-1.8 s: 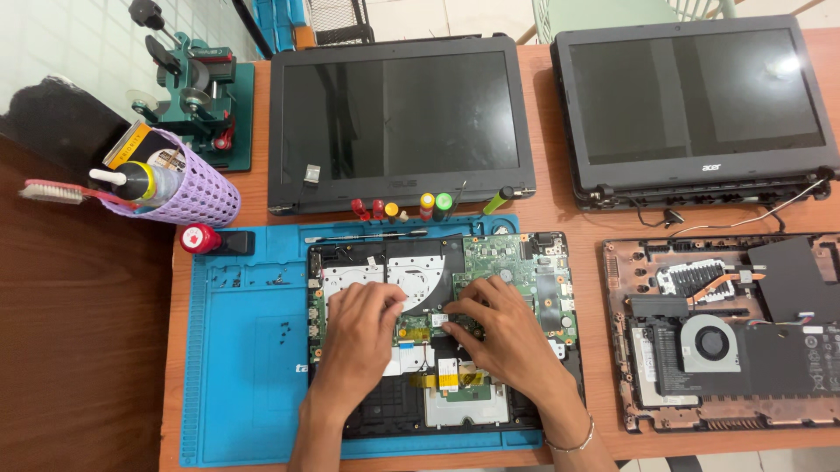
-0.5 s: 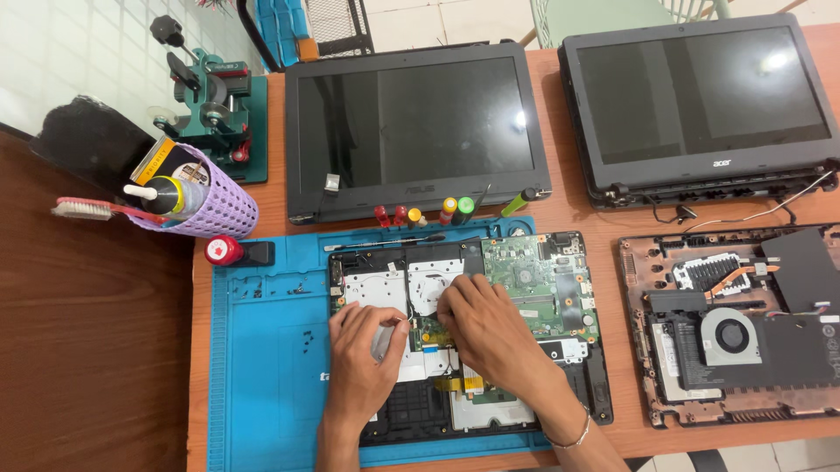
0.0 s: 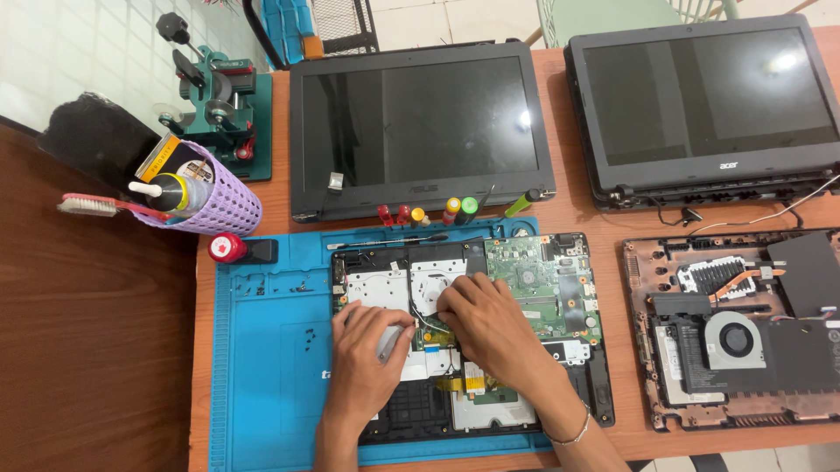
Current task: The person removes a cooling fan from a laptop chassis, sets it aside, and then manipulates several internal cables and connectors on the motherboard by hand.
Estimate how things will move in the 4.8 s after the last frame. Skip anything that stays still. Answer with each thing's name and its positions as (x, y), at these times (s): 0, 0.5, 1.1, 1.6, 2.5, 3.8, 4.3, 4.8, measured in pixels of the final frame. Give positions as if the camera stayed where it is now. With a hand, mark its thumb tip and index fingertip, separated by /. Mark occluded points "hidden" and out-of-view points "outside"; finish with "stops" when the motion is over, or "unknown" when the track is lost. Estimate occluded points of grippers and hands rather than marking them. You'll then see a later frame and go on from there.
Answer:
right hand: (444, 317)/(445, 311) (439, 323)/(410, 305) (435, 330)/(401, 301) (436, 327)/(401, 296) (437, 323)/(397, 291) stops

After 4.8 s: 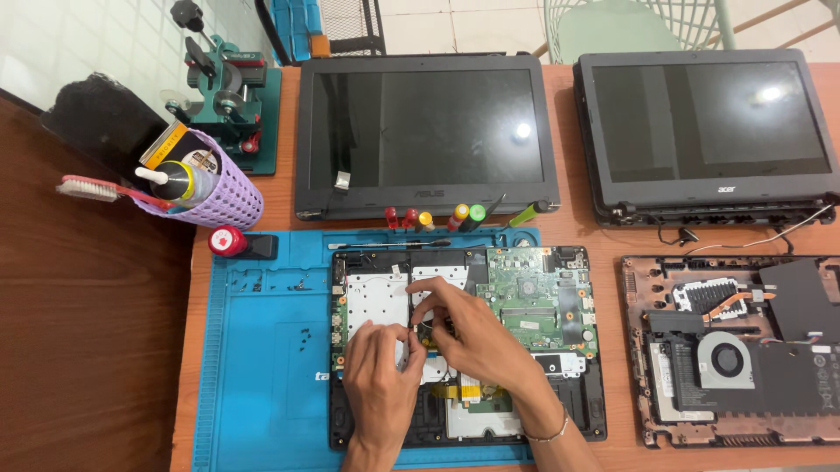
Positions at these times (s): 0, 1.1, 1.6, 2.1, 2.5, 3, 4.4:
left hand: (411, 337)/(402, 335) (412, 340)/(403, 337) (393, 317)/(398, 313) (403, 314)/(410, 313) stops
right hand: (441, 328)/(409, 289) (444, 331)/(414, 289) (420, 428)/(419, 420) (400, 429)/(399, 416) (394, 431)/(395, 413) (385, 427)/(386, 411) (382, 430)/(382, 404)

